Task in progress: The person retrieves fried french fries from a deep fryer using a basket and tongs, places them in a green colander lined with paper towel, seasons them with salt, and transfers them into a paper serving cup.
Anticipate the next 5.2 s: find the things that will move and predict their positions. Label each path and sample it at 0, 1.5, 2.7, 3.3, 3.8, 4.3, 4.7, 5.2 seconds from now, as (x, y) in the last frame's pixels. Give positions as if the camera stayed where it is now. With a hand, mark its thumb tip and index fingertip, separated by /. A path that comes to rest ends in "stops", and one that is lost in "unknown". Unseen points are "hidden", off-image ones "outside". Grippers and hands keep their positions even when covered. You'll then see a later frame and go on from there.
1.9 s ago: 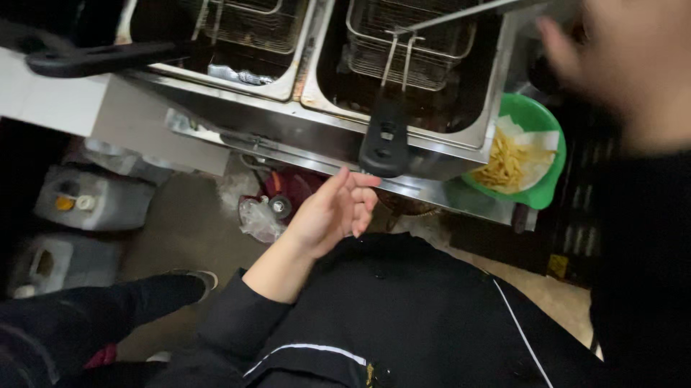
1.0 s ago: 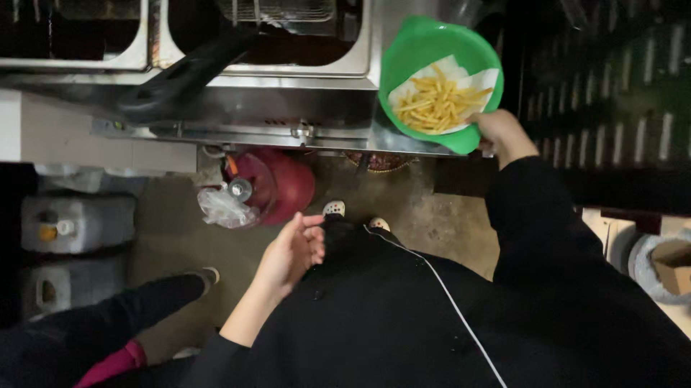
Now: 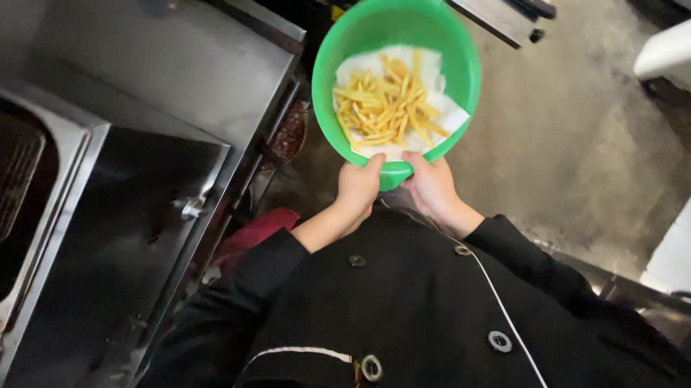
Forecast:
green colander with paper towel and fries: (395, 86) (307, 194) outside outside outside outside outside outside
left hand: (381, 158)/(384, 153) (357, 212)/(357, 204) outside outside outside outside outside outside
right hand: (407, 156)/(404, 138) (366, 192)/(352, 185) outside outside outside outside outside outside

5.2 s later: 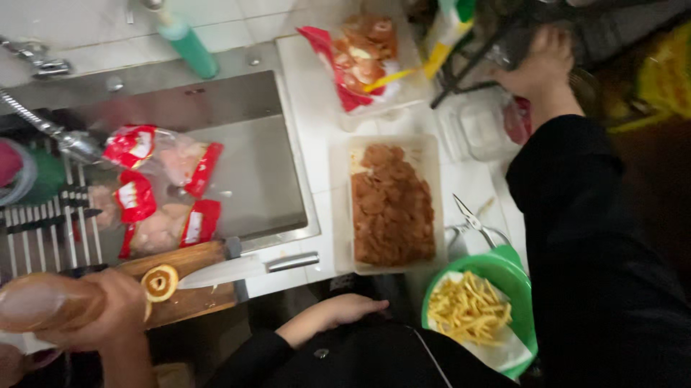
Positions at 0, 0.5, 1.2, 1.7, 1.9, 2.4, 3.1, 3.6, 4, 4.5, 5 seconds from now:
clear plastic salt container: (507, 52) (504, 57) (506, 359) outside outside outside outside outside outside (439, 368) (448, 382)
clip-lock container lid: hidden (527, 50) outside outside outside hidden hidden hidden outside stops
small metal spoon: hidden hidden hidden hidden hidden outside outside outside outside (482, 377) (468, 385)
left hand: (385, 303)/(385, 318) (346, 282)/(360, 294) outside/(520, 354) outside outside outside outside outside outside outside/(433, 350) outside/(449, 358)
right hand: (490, 74)/(541, 18) (499, 84)/(561, 29) outside/(587, 355) outside outside outside outside outside outside outside outside

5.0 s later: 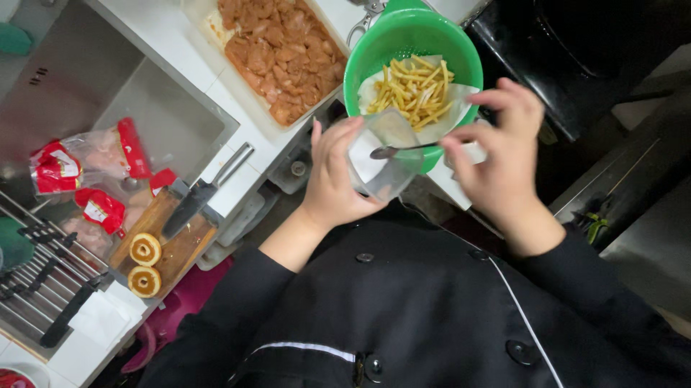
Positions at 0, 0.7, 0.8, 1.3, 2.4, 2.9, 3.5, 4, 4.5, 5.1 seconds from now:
clear plastic salt container: (382, 156) (399, 151) (391, 148) (418, 174) (450, 215) (491, 173) (482, 167) (482, 163) stops
clip-lock container lid: (474, 160) (474, 160) (474, 160) (474, 160) (474, 160) (548, 170) (494, 164) (493, 161) (492, 159) (487, 160)
small metal spoon: (406, 148) (413, 153) (428, 142) (421, 167) (450, 212) (489, 170) hidden hidden hidden hidden
left hand: (391, 185)/(354, 128) (406, 177)/(376, 124) (403, 177)/(368, 125) (423, 211)/(393, 149) (453, 243)/(431, 187) (482, 201)/(475, 148) (465, 177)/(454, 157) (466, 172)/(456, 142) (467, 167)/(462, 131) (463, 161)/(460, 130)
right hand: (446, 140)/(458, 140) (446, 143)/(447, 141) (461, 131)/(459, 131) (462, 164)/(467, 157) (482, 201)/(480, 191) (578, 179)/(564, 176) (522, 154)/(515, 152) (517, 155)/(514, 150) (512, 162)/(510, 138) (512, 162)/(519, 159)

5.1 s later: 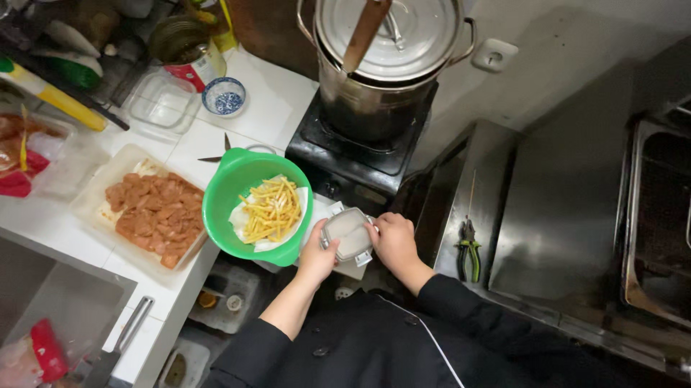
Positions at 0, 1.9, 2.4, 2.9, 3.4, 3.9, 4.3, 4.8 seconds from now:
green colander with paper towel and fries: (257, 207) (257, 207) (257, 207) (257, 207) (257, 207) (257, 207) (257, 207) (285, 205)
clear plastic salt container: (345, 237) hidden (347, 245) (285, 209) (117, 70) (104, 46) (93, 53) (79, 63)
clip-lock container lid: (348, 233) hidden (350, 238) (319, 186) (151, 47) (120, 34) hidden hidden

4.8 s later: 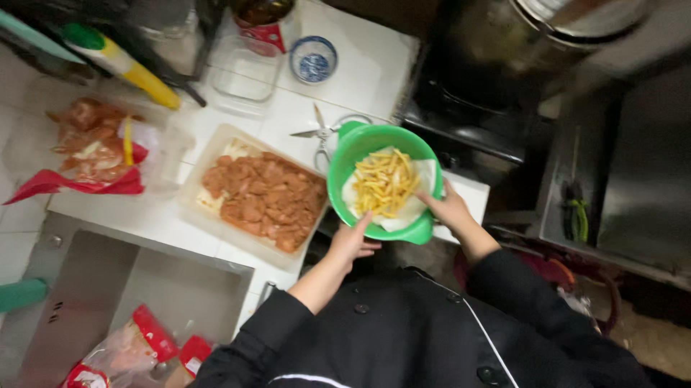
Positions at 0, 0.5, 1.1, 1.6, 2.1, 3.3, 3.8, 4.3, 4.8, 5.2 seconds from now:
green colander with paper towel and fries: (384, 182) (441, 227) (595, 312) (591, 351) outside outside outside outside outside outside
left hand: (372, 215)/(366, 216) (396, 262)/(393, 239) (531, 332)/(532, 313) (531, 347)/(533, 329) (533, 372)/(539, 357) outside outside outside outside outside
right hand: (421, 195)/(433, 179) (481, 264)/(473, 246) (607, 382)/(608, 356) outside outside outside outside outside outside outside

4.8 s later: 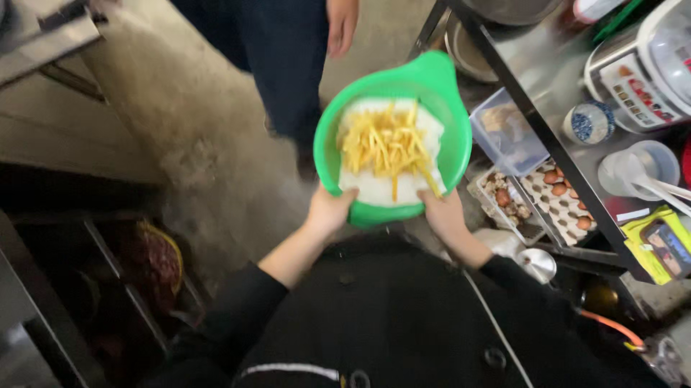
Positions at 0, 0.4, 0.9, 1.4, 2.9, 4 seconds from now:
green colander with paper towel and fries: (392, 140) (342, 89) (331, 51) (299, 22) outside outside
left hand: (356, 187)/(348, 172) (325, 145)/(316, 129) (311, 105)/(300, 93) (279, 77)/(267, 60) outside outside
right hand: (421, 184)/(426, 165) (382, 127)/(382, 114) (369, 87)/(368, 74) (350, 30)/(348, 14) outside outside

